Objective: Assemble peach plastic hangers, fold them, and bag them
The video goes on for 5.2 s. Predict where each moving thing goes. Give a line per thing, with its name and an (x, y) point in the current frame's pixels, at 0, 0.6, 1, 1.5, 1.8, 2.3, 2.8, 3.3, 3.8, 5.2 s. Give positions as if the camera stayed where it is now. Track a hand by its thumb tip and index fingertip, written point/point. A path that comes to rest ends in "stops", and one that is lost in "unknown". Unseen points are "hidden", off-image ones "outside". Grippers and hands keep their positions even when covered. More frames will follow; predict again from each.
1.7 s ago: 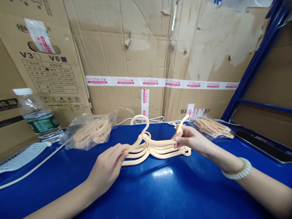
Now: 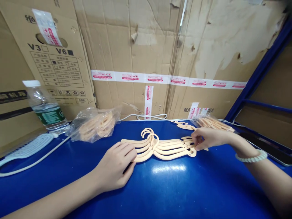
peach plastic hanger: (153, 148) (153, 149) (152, 147) (152, 140) (156, 138) stops
peach plastic hanger: (153, 152) (153, 152) (151, 150) (152, 138) (156, 135) stops
peach plastic hanger: (152, 145) (152, 145) (151, 143) (152, 136) (156, 134) stops
peach plastic hanger: (151, 142) (151, 142) (151, 140) (152, 134) (155, 132) stops
peach plastic hanger: (151, 139) (151, 139) (151, 138) (152, 132) (155, 130) stops
left hand: (133, 160)/(133, 164) (134, 160)/(134, 165) (134, 157)/(133, 162) (132, 154)/(135, 156) (133, 157)/(139, 155) (135, 157)/(140, 155) (134, 158)/(140, 156) (135, 157)/(140, 156) (135, 158)/(140, 156) (144, 171)/(145, 173)
right hand: (196, 149)/(199, 147) (182, 142)/(182, 142) (177, 157)/(168, 146) (175, 145)/(168, 136) (177, 141)/(169, 133) (184, 126)/(180, 125) (186, 127)/(182, 128) (190, 123)/(186, 123) (193, 132)/(179, 129) (187, 128)/(179, 127)

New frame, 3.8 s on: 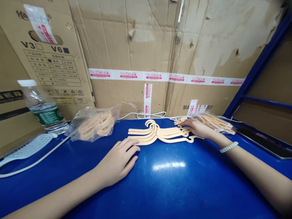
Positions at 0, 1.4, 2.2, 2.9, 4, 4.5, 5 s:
peach plastic hanger: (157, 135) (157, 135) (157, 135) (158, 130) (164, 134) (161, 134) (164, 122)
peach hanger end piece: hidden hidden (145, 154) (117, 135) (124, 135) (116, 136) (116, 140)
left hand: (135, 155)/(140, 154) (144, 168)/(145, 170) (148, 160)/(145, 164) (130, 135)/(126, 141) (135, 140)/(130, 144) (132, 141)/(125, 143) (134, 138)/(131, 144)
right hand: (192, 128)/(179, 126) (186, 125)/(178, 124) (165, 157)/(152, 148) (169, 138)/(171, 139) (175, 134)/(169, 134) (173, 140)/(166, 136) (171, 134)/(167, 130)

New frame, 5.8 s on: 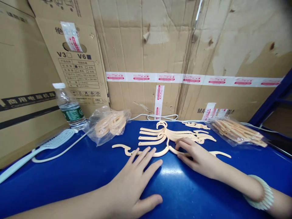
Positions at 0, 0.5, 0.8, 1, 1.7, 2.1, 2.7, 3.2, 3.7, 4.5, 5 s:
peach plastic hanger: (168, 147) (168, 146) (168, 149) (170, 155) (166, 149) stops
peach hanger end piece: (126, 148) (126, 150) (124, 154) (124, 156) (122, 154) stops
peach hanger end piece: hidden hidden hidden hidden hidden hidden hidden hidden (199, 122) (156, 166) (142, 147)
left hand: (159, 199)/(163, 163) (158, 195)/(163, 163) (157, 194)/(161, 168) (160, 193)/(162, 174) (154, 190)/(166, 176) (153, 191)/(169, 182) (156, 195)/(172, 192) (157, 196)/(171, 191) (157, 196)/(171, 190) (161, 174)/(161, 146) (151, 151)/(149, 158)
right hand: (179, 153)/(178, 154) (176, 152)/(171, 147) (180, 156)/(178, 157) (183, 164)/(183, 165) (176, 156)/(174, 153) (189, 134)/(188, 136) (210, 127)/(203, 128) (210, 128)/(201, 128) (208, 126)/(201, 126) (180, 164)/(170, 151) (182, 146)/(174, 139)

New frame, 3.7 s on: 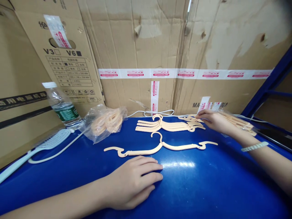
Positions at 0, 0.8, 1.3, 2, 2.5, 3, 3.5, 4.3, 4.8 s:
peach plastic hanger: (161, 126) (161, 126) (161, 126) (165, 124) (173, 118) (175, 124) (175, 127) (169, 133) (166, 121)
peach hanger end piece: (193, 116) (151, 159) (137, 142) (123, 137) (118, 125) (122, 126) (122, 127) (120, 128) (117, 127)
left hand: (153, 186)/(165, 180) (156, 166)/(156, 140) (146, 145)/(145, 152) (139, 136)/(137, 140) (132, 127)/(129, 129) (134, 135)/(128, 136) (134, 134)/(129, 135) (133, 134)/(129, 134) (131, 130)/(125, 132)
right hand: (202, 119)/(195, 120) (173, 155)/(164, 144) (177, 139)/(169, 133) (181, 132)/(182, 134) (185, 128)/(180, 123) (186, 129)/(181, 126) (188, 129)/(183, 129) (187, 132)/(180, 132) (184, 133)/(178, 129)

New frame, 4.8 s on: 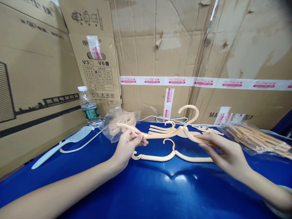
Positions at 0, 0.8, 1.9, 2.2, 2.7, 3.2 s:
peach plastic hanger: (184, 128) (173, 153) (178, 152) (179, 150) stops
peach hanger end piece: (133, 129) (123, 176) (132, 156) (134, 154) (137, 151) (137, 151)
left hand: (148, 134)/(141, 134) (169, 200)/(179, 210) (166, 202)/(180, 182) (167, 200)/(179, 177) (167, 199)/(178, 177) (165, 192)/(179, 180)
right hand: (202, 144)/(195, 139) (196, 163)/(199, 169) (199, 162)/(199, 161) (199, 160)/(201, 160) (200, 156)/(200, 156) (218, 128)/(216, 129)

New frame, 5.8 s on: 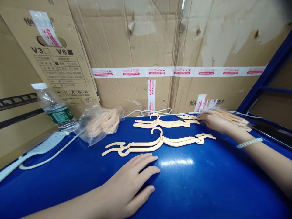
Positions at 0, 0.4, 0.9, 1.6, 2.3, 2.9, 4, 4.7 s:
peach plastic hanger: (158, 123) (158, 123) (158, 123) (158, 123) (158, 123) (158, 123) (169, 111) (173, 123)
peach hanger end piece: hidden hidden (194, 114) (153, 152) (138, 149) (131, 145) (113, 133) (116, 133)
left hand: (150, 186)/(162, 173) (150, 186)/(162, 174) (150, 187)/(162, 174) (152, 173)/(158, 161) (146, 151)/(143, 158) (145, 150)/(140, 153) (129, 132)/(127, 134) (132, 136)/(128, 140)
right hand: (204, 120)/(196, 121) (203, 118)/(195, 120) (199, 113)/(196, 115) (171, 160)/(166, 163) (181, 129)/(174, 128) (182, 128)/(177, 127) (185, 121)/(183, 122) (186, 124)/(184, 125)

